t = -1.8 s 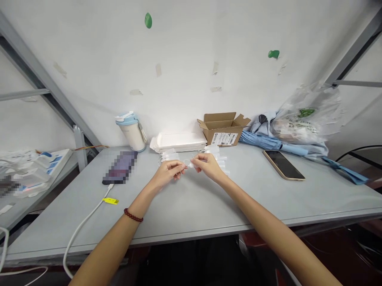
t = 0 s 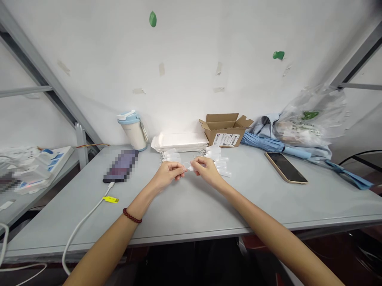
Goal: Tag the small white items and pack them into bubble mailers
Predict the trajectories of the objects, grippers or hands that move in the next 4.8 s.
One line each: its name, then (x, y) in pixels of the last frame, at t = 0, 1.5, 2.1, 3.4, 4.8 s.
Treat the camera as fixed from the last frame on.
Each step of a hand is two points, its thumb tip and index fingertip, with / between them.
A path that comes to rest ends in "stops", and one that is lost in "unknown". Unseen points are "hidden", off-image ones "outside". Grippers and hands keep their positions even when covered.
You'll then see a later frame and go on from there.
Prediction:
small white item in clear sleeve with string: (191, 168) (189, 168) (174, 156) (172, 163) hidden
left hand: (187, 169)/(185, 174) (187, 168)/(183, 173) (168, 157)/(165, 161) (167, 160)/(163, 167) (174, 159)/(173, 165)
right hand: (192, 161)/(196, 171) (191, 162)/(194, 171) (203, 151)/(204, 153) (212, 158)/(209, 161) (222, 176)/(220, 176)

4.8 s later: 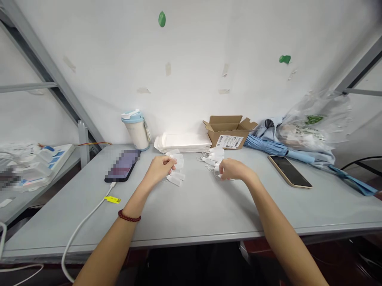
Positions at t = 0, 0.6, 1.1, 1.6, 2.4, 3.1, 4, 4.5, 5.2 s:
small white item in clear sleeve with string: (218, 172) (195, 169) (196, 167) (198, 167) (197, 168) stops
left hand: (178, 160)/(177, 166) (189, 167)/(192, 162) (188, 168)/(188, 173) (192, 169)/(186, 176) (192, 167)/(189, 172) (194, 170)/(189, 176) (196, 173)/(192, 177) (196, 174)/(192, 179) (192, 169)/(190, 174)
right hand: (225, 179)/(223, 178) (196, 170)/(192, 172) (196, 164)/(193, 164) (196, 161)/(198, 165) (195, 162)/(197, 168) stops

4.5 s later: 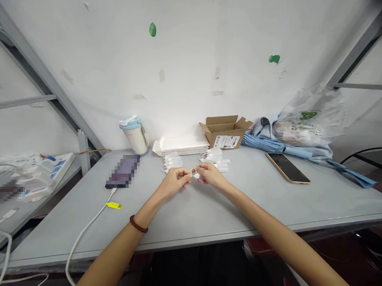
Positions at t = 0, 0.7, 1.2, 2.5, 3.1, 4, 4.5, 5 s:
small white item in clear sleeve with string: (196, 175) (196, 172) (197, 177) (176, 174) (176, 173) (176, 173) hidden hidden
small white item in clear sleeve with string: hidden hidden hidden hidden hidden (205, 157) (194, 162) (192, 163)
left hand: (194, 175)/(191, 181) (190, 171)/(188, 176) (194, 178)/(192, 182) (169, 171)/(166, 175) (161, 166)/(159, 173) (168, 159)/(167, 166) (183, 164)/(183, 168) (181, 163)/(183, 168)
right hand: (195, 169)/(194, 173) (194, 167)/(193, 172) (194, 169)/(194, 175) (209, 164)/(205, 161) (206, 166)/(205, 162) (202, 159)/(200, 156) (198, 159)/(197, 160) (196, 161)/(196, 162)

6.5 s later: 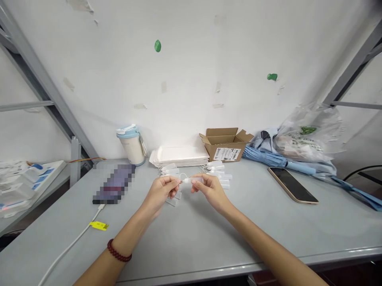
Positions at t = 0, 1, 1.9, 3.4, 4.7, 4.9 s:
small white item in clear sleeve with string: (189, 180) (191, 179) (173, 192) hidden hidden hidden
small white item in clear sleeve with string: hidden hidden hidden (208, 167) (199, 174) (199, 174)
left hand: (182, 179)/(180, 187) (182, 179)/(182, 185) (166, 189)/(161, 195) (187, 173)/(189, 169) (190, 177)/(191, 180) (190, 177)/(191, 179)
right hand: (192, 179)/(189, 180) (193, 177)/(190, 179) (209, 174)/(208, 174) (212, 165)/(209, 167) (206, 165)/(211, 179) (206, 165)/(211, 179)

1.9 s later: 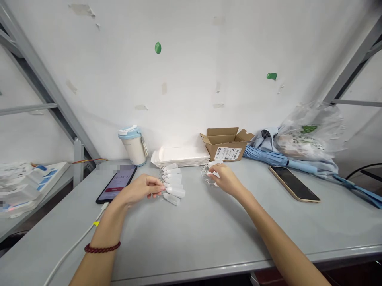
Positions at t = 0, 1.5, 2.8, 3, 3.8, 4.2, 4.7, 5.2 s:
small white item in clear sleeve with string: hidden (209, 167) (200, 174) (200, 174) (201, 174) (202, 178) stops
left hand: (168, 189)/(162, 195) (188, 173)/(190, 169) (191, 176)/(192, 180) (191, 176)/(192, 179) (191, 176)/(193, 179) (193, 181)/(194, 185) (194, 183)/(195, 187) (196, 179)/(194, 185)
right hand: (210, 174)/(209, 174) (213, 165)/(209, 167) (207, 165)/(212, 179) stops

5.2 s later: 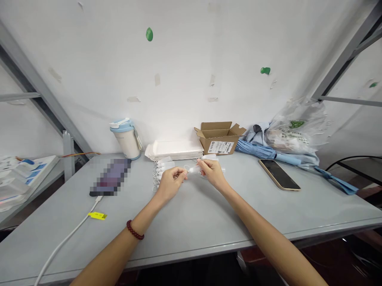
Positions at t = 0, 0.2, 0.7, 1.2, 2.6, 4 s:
small white item in clear sleeve with string: (193, 170) (193, 169) (195, 169) (194, 169) (167, 164) hidden
left hand: (189, 172)/(187, 177) (189, 171)/(187, 177) (187, 170)/(187, 174) (189, 171)/(188, 177) (160, 162)/(160, 166) (175, 165)/(177, 168)
right hand: (198, 159)/(202, 172) (198, 158)/(201, 171) (199, 158)/(201, 170) (199, 156)/(200, 168) (214, 159)/(208, 153) (207, 156)/(205, 157)

